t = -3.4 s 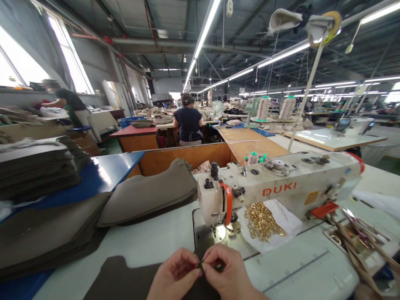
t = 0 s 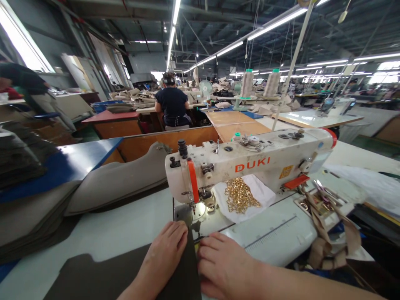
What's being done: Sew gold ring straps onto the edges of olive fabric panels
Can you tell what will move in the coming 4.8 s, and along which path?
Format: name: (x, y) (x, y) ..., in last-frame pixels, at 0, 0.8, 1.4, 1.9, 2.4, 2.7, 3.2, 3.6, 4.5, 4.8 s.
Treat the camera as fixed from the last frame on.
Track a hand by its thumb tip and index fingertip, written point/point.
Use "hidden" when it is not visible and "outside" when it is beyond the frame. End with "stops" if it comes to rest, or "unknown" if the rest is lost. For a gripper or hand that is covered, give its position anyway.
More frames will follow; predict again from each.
dark olive fabric panel: (128, 281) (129, 280) (130, 280) (127, 281) (134, 272) (140, 259) (140, 256) (139, 256) (139, 255) (140, 252)
short olive strap with gold ring: (189, 228) (193, 227) (192, 227) (190, 228) (193, 220) (195, 213) stops
left hand: (185, 231)/(190, 236) (186, 232)/(191, 235) (187, 232)/(191, 234) (184, 235)/(192, 236) (188, 226)/(195, 226) (191, 216)/(197, 217) (192, 213)/(196, 214) (192, 213)/(195, 214) (185, 225)/(193, 216) (185, 224)/(194, 216)
right hand: (198, 290)/(200, 272) (193, 269)/(193, 268) (193, 261)/(189, 250) (192, 252)/(189, 246) (197, 241)/(195, 237) (199, 230)/(198, 229) (200, 227)/(198, 227) (201, 226)/(197, 226) (197, 234)/(195, 233) (196, 233)/(196, 232)

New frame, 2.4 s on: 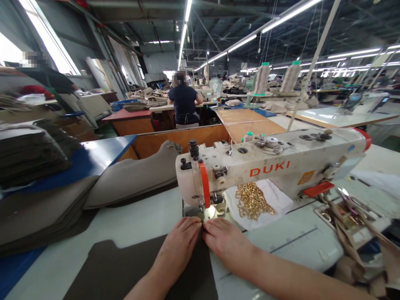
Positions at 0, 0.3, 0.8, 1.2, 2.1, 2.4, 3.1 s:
dark olive fabric panel: (145, 270) (151, 257) (150, 255) (150, 255) (150, 253) (151, 250) (148, 253)
short olive strap with gold ring: (202, 222) (205, 214) stops
left hand: (198, 228)/(205, 228) (201, 218)/(206, 219) (202, 215)/(206, 215) (202, 214)/(205, 215) (194, 226)/(203, 217) (194, 225)/(203, 217) (193, 222)/(202, 215)
right hand: (206, 243)/(205, 239) (208, 232)/(207, 231) (210, 229)/(208, 229) (210, 228)/(207, 228) (206, 237)/(205, 235) stops

